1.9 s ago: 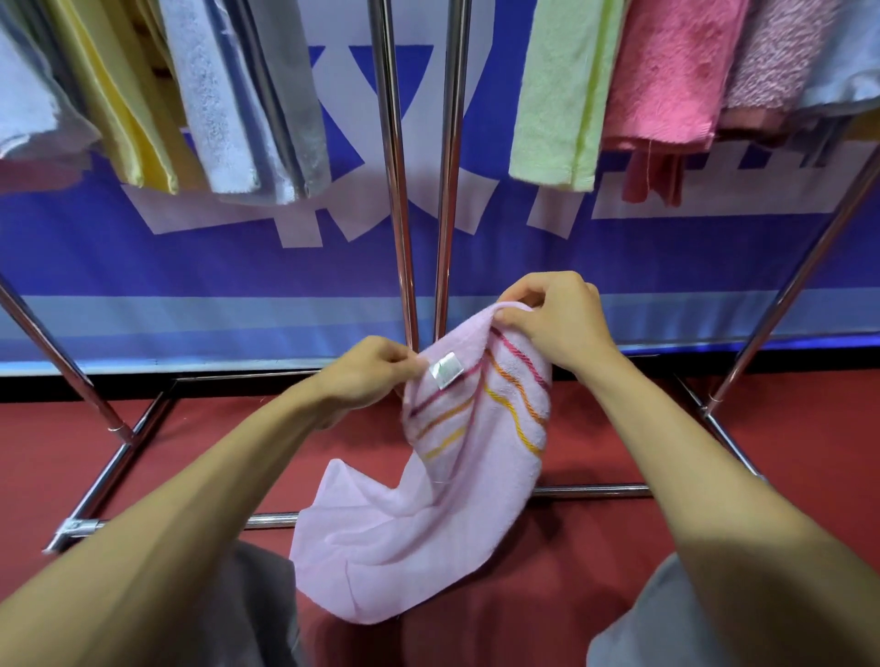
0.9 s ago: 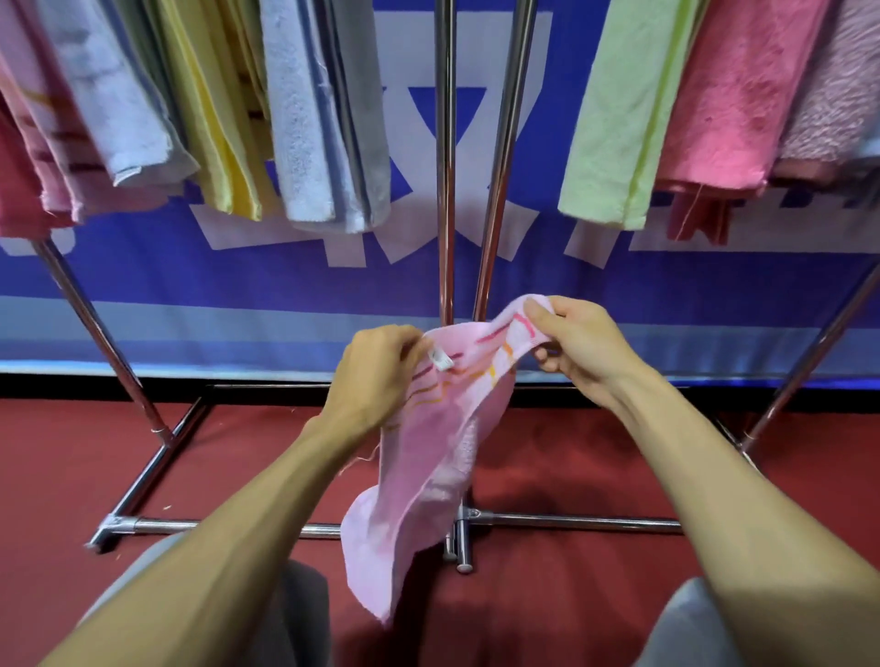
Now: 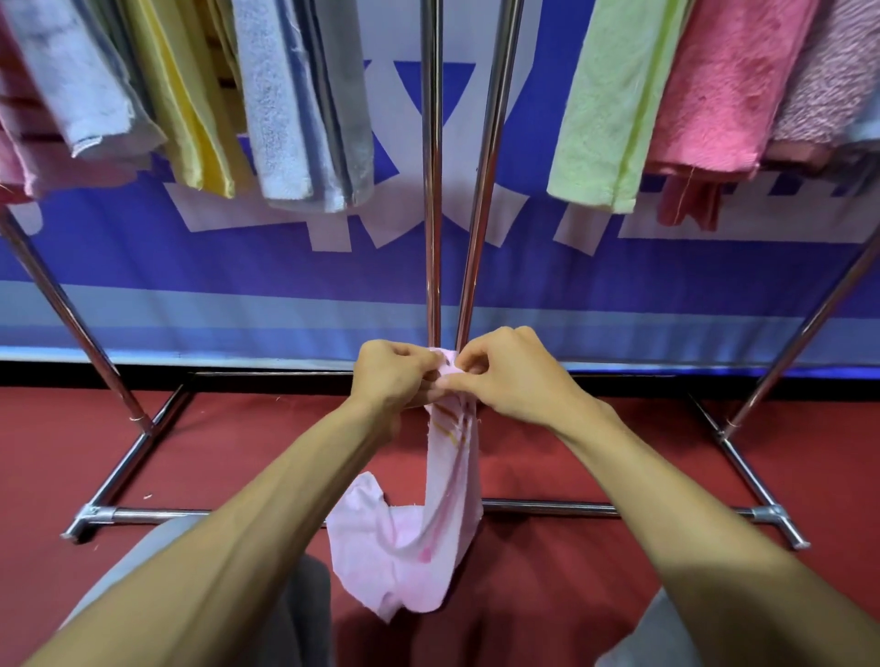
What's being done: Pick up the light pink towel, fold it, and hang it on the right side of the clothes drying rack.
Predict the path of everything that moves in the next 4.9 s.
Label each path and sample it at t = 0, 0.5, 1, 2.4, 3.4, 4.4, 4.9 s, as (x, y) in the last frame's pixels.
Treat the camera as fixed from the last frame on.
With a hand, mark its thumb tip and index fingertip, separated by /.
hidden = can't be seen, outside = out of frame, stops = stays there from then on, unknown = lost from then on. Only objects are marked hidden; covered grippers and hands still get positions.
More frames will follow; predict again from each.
light pink striped towel: (440, 516) (449, 517) (465, 500) (419, 326) (443, 438) (433, 499) (441, 503)
left hand: (441, 363)/(447, 370) (417, 395)/(439, 347) (452, 376)/(429, 376) outside (373, 169)/(391, 184) (449, 359)/(467, 355) (427, 369)/(449, 343)
right hand: (434, 380)/(453, 384) (473, 359)/(467, 361) (564, 345)/(549, 345) outside (562, 204)/(550, 199) (454, 351)/(451, 347) (467, 345)/(464, 341)

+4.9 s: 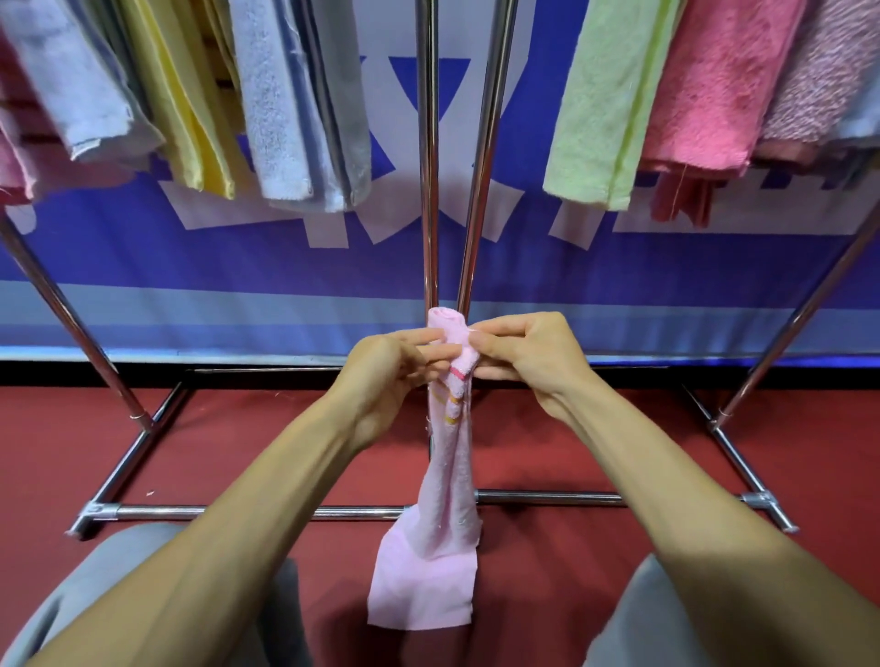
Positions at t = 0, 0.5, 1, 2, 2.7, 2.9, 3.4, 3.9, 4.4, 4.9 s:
light pink striped towel: (443, 495) (428, 495) (411, 318) (486, 269) (445, 253) (466, 257) (467, 171) outside hidden hidden
left hand: (428, 366)/(448, 339) (440, 346)/(449, 332) outside outside outside/(414, 123) (471, 49)/(479, 72) (501, 11)/(510, 69) outside unknown
right hand: (467, 342)/(463, 338) (470, 317)/(461, 313) outside (484, 176)/(464, 176) (511, 6)/outside (545, 31)/(529, 19) (499, 33)/(475, 95) outside unknown

